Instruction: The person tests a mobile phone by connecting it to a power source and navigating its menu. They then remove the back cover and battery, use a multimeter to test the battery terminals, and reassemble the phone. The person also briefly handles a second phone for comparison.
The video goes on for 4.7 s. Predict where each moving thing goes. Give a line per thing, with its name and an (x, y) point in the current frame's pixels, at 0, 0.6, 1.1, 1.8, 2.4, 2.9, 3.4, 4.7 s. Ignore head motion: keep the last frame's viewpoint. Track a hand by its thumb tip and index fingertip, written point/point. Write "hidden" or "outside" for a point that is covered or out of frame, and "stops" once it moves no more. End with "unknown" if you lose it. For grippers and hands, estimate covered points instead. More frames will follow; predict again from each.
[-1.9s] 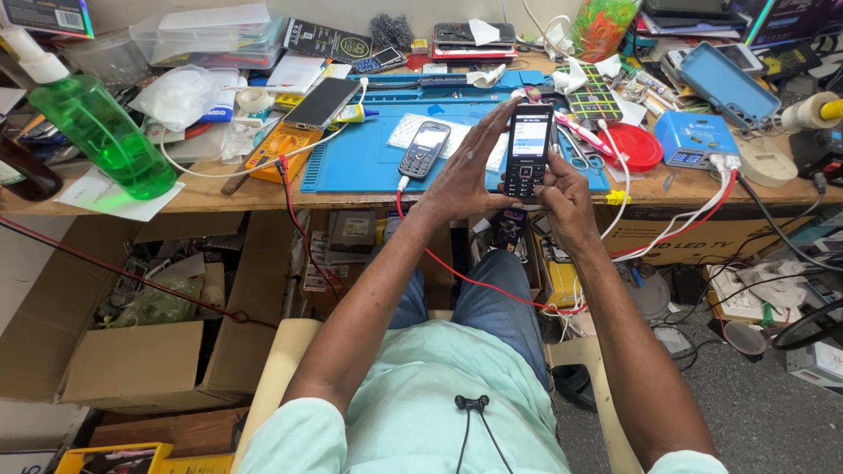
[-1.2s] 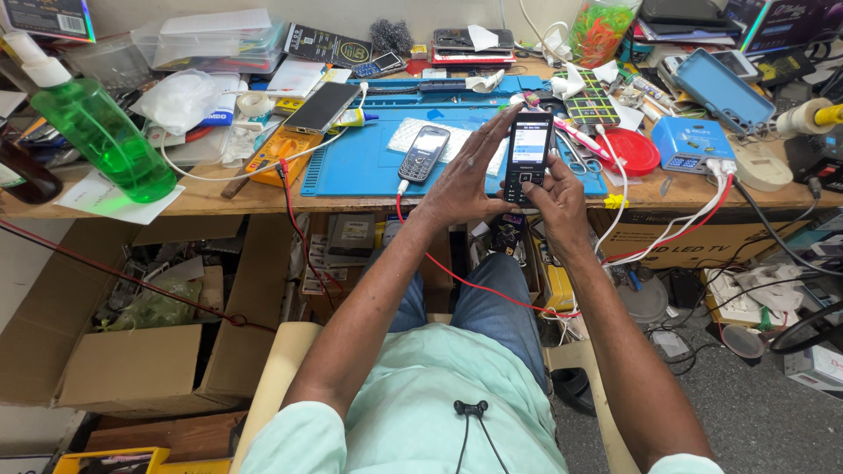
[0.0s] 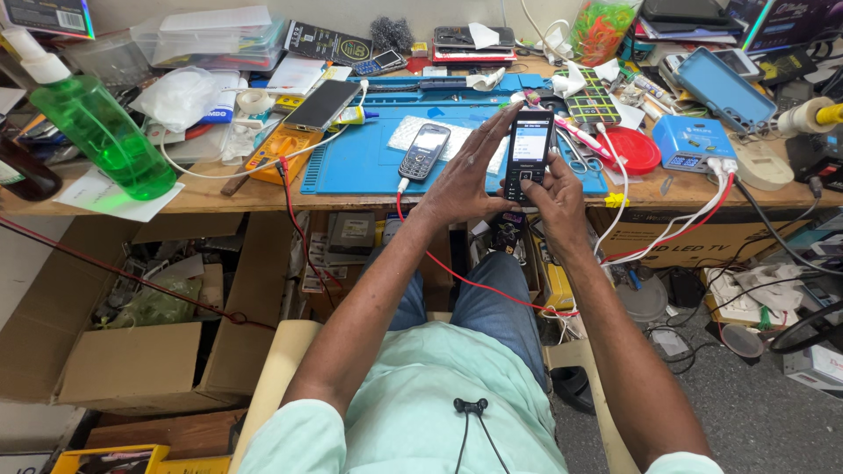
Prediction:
right hand: (524, 181)/(526, 152) (515, 176)/(524, 156) (515, 181)/(523, 156) (550, 160)/(528, 151) (543, 165)/(519, 161) (542, 165)/(517, 161) (543, 164)/(518, 160) (519, 186)/(518, 157)

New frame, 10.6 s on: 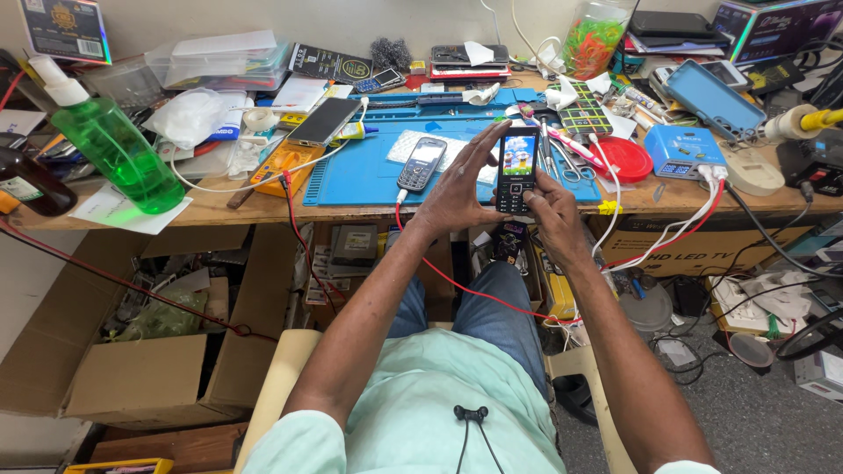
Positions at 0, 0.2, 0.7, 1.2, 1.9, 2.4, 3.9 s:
right hand: (526, 196)/(516, 165) (527, 196)/(517, 166) (526, 197)/(516, 165) (515, 194)/(515, 169) (504, 208)/(510, 167) stops

